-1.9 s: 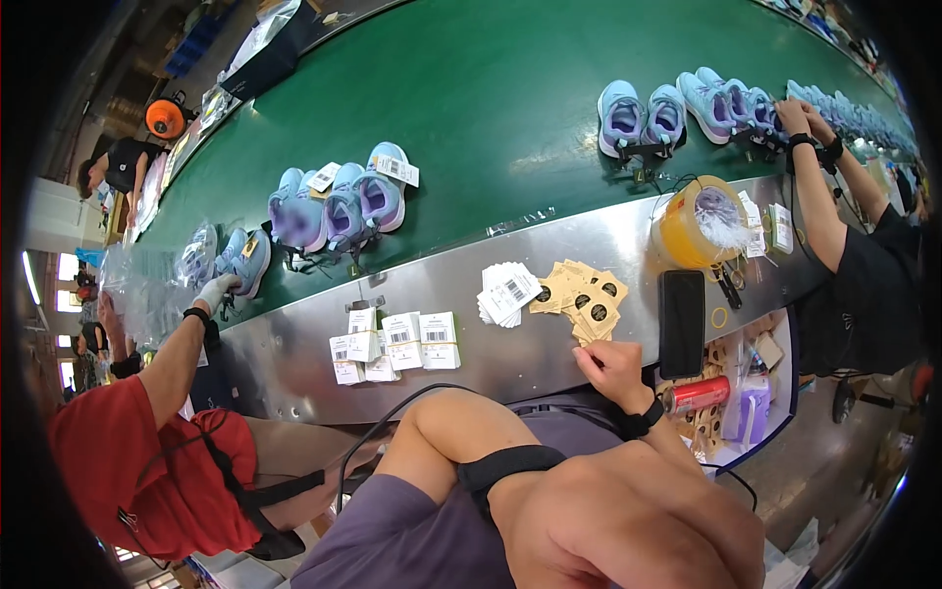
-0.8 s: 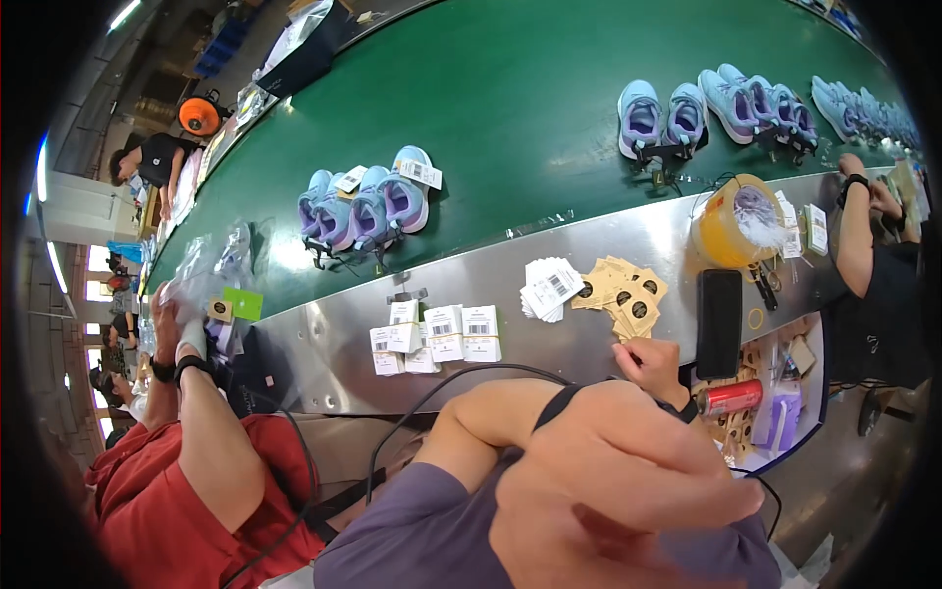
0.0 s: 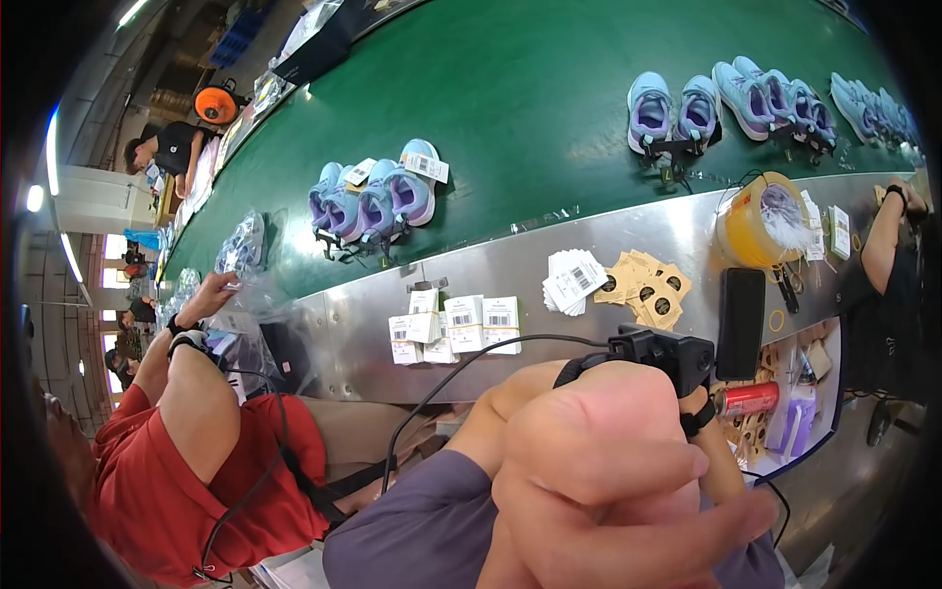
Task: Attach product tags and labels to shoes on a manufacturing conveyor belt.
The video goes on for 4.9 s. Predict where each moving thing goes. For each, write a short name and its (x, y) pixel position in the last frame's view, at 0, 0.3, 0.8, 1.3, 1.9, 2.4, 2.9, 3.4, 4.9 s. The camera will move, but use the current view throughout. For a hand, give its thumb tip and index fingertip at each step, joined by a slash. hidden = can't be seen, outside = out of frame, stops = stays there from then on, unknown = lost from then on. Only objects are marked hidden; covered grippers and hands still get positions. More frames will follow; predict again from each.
tan tag with black circle: hidden hidden hidden hidden hidden hidden hidden (667, 333) (728, 285)
left hand: (698, 530)/(690, 525) (676, 522)/(673, 525) (794, 280)/(804, 279) (821, 195)/(826, 194) (725, 402)/(746, 406) (649, 390)/(666, 387) (644, 350)/(660, 339) (645, 383)/(660, 368) (606, 248)/(595, 253)
right hand: (639, 348)/(653, 356) (634, 348)/(649, 354) (655, 347)/(666, 357) (685, 345)/(695, 355) (652, 348)/(664, 358) (631, 348)/(641, 358) (629, 343)/(640, 354) (646, 341)/(655, 349) (735, 294)/(734, 284)

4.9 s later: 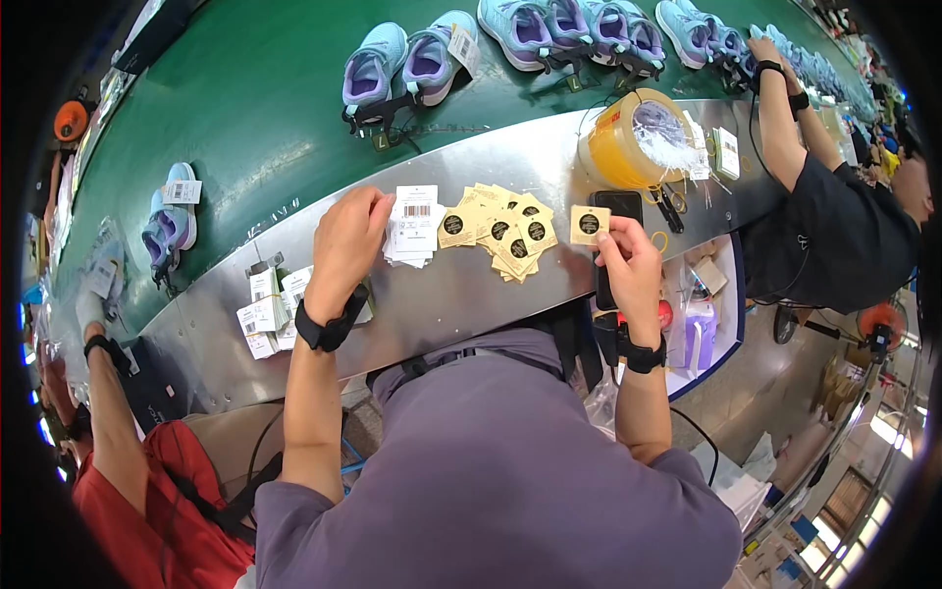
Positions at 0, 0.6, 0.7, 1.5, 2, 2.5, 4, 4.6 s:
tan tag with black circle: (589, 224) (562, 247) (560, 251) (611, 230) (682, 188) hidden (718, 77) hidden
white barcode tag with green back: (417, 211) (417, 211) (417, 211) (421, 212) (550, 246) hidden (620, 128) hidden
left hand: (389, 203)/(378, 213) (556, 240)/(552, 231) (555, 245)/(550, 235) (460, 170)/(451, 184) (671, 179)/(664, 176) (769, 178)/(777, 167) (723, 107)/(713, 81) (579, 4)/(565, 1)
right hand: (601, 235)/(598, 222) (606, 209)/(588, 232) (598, 217)/(585, 234) (627, 227)/(625, 226) (687, 207)/(683, 200) (805, 156)/(812, 149) (731, 87)/(729, 81) (645, 21)/(630, 11)

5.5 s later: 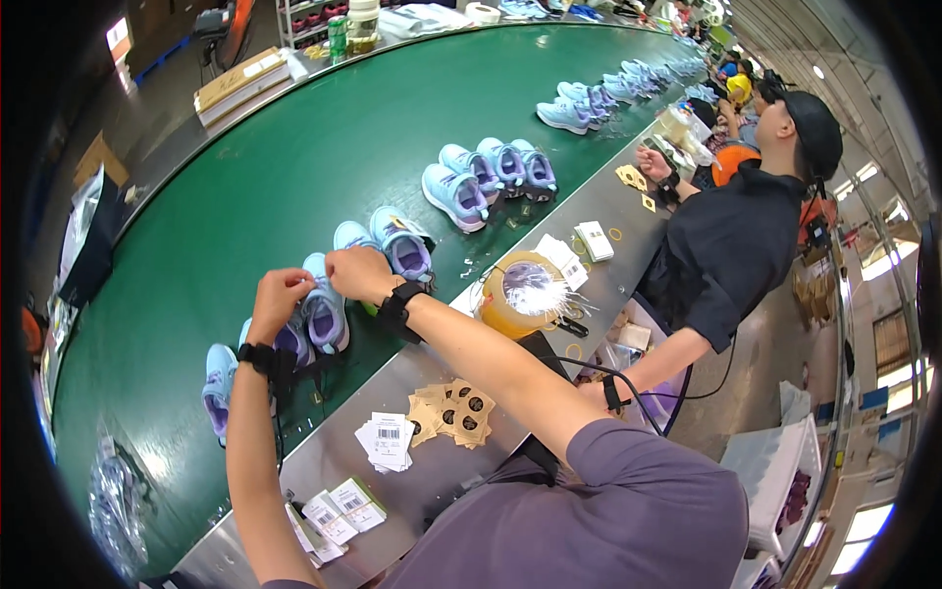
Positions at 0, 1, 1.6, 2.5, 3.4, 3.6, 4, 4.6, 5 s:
light blue and purple shoe pair: (306, 317) (266, 369) stops
tan tag with black circle: hidden hidden hidden hidden (469, 420) (483, 411) (493, 402) (512, 420) (489, 428)
white barcode tag with green back: (389, 434) (389, 434) (389, 434) (389, 434) (394, 442) (386, 450) (409, 444) (503, 399) (554, 411)
left hand: (308, 285)/(309, 284) (279, 275)/(281, 268) (276, 297)/(264, 276) (266, 342)/(258, 323) (385, 448)/(370, 455) (376, 447)/(377, 451) (395, 446)/(395, 442) (499, 391)/(498, 387) (539, 434)/(544, 423)
right hand: (333, 274)/(331, 276) (300, 267)/(292, 262) (281, 281)/(278, 280) (268, 335)/(268, 328) (475, 436)/(480, 410) (487, 427)/(492, 401) (499, 409)/(501, 385) (529, 390)/(526, 387) (611, 378)/(606, 370)

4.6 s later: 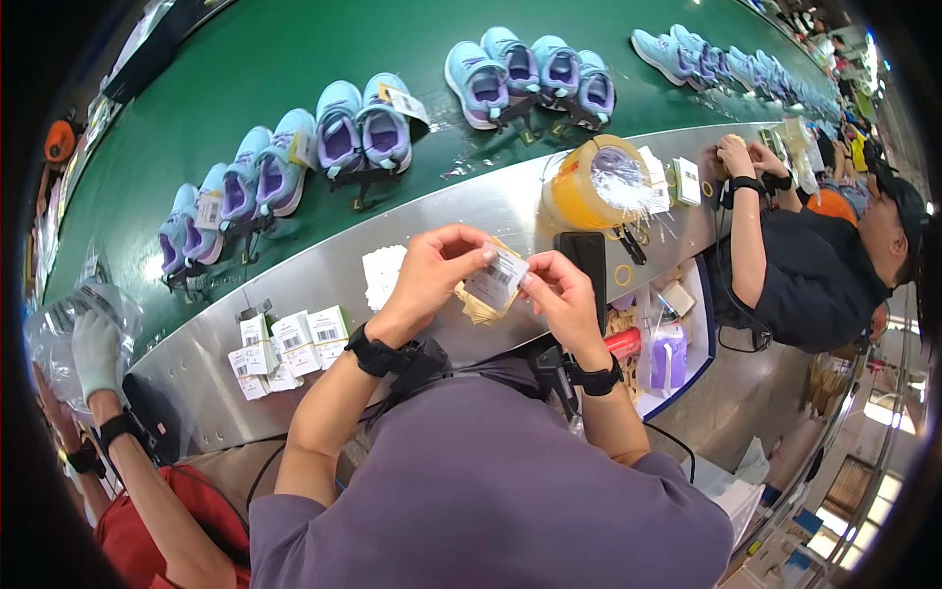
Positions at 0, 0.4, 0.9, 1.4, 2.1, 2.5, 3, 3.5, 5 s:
light blue and purple shoe pair: (492, 78) (492, 78) (492, 78) (492, 78) (492, 78) (492, 78) (416, 96) (370, 126) (217, 186)
tan tag with black circle: (492, 299) (459, 295) (411, 288) (354, 281) (372, 247) hidden hidden hidden hidden
white barcode tag with green back: (497, 277) (533, 326) (455, 303) (368, 276) (386, 237) (368, 190) hidden hidden (306, 117)
left hand: (491, 256)/(493, 252) (513, 329)/(526, 318) (558, 436)/(566, 432) (339, 263)/(332, 246) (359, 250)/(354, 236) (373, 268)/(369, 259) (403, 146)/(390, 127) (321, 124)/(318, 109) (272, 97)/(285, 92)
right hand: (528, 273)/(526, 269) (629, 306)/(629, 292) (663, 574)/(680, 527) (395, 279)/(392, 241) (389, 246)/(389, 212) (400, 236)/(395, 225) (442, 184)/(436, 179) (380, 120)/(377, 109) (295, 84)/(296, 80)

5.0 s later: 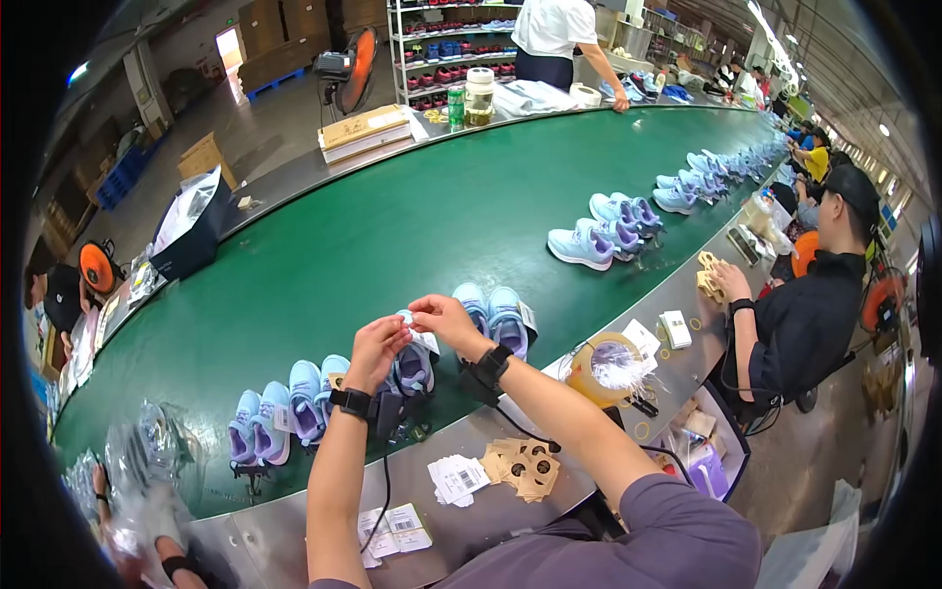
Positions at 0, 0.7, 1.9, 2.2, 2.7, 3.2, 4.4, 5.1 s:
white barcode tag with green back: (425, 340) (413, 345) (352, 381) stops
tan tag with black circle: hidden hidden (528, 453) (542, 470) (554, 458) (568, 436) hidden (494, 431)
white barcode tag with green back: (467, 479) (467, 479) (467, 479) (471, 478) (460, 469) (559, 443) (648, 404) (498, 455)
left hand: (394, 321)/(402, 317) (399, 331)/(391, 314) (424, 387)/(421, 378) (463, 466)/(439, 462) (456, 471)/(446, 468) (550, 439)/(547, 435) (640, 402)/(641, 398) (488, 440)/(482, 434)
right hand: (415, 314)/(411, 309) (402, 322)/(402, 316) (481, 371)/(477, 367) (548, 468)/(559, 449) (557, 455)/(563, 454) (607, 428)/(601, 421) (717, 411)/(715, 402) (553, 435)/(541, 417)

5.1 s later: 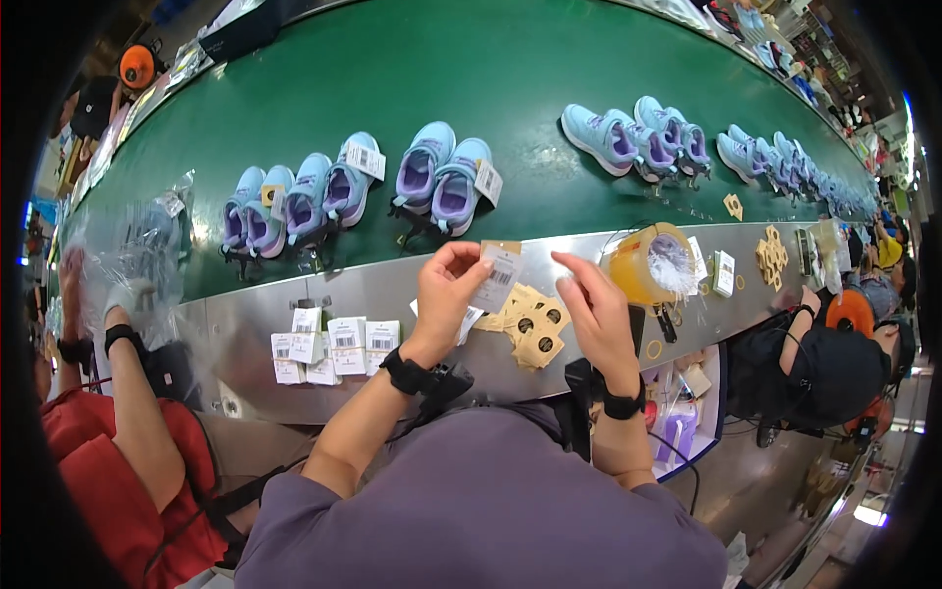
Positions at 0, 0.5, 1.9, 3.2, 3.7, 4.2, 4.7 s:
light blue and purple shoe pair: (611, 140) (611, 140) (609, 135) (498, 158) (467, 161) stops
tan tag with black circle: (502, 249) (523, 289) hidden hidden (527, 109) (516, 113) (504, 118)
white barcode tag with green back: (496, 278) (529, 284) hidden hidden (550, 120) (528, 134) (522, 132)
left hand: (490, 263)/(485, 254) (520, 269)/(519, 267) (654, 169)/(645, 151) (527, 121)/(523, 120) (505, 100)/(509, 100) (512, 118)/(505, 100) (501, 129)/(502, 107)
right hand: (563, 285)/(559, 258) (551, 276)/(554, 246) (659, 271)/(655, 260) (539, 122)/(540, 120) (535, 95)/(531, 90) (524, 112)/(525, 108) (508, 124)/(517, 120)

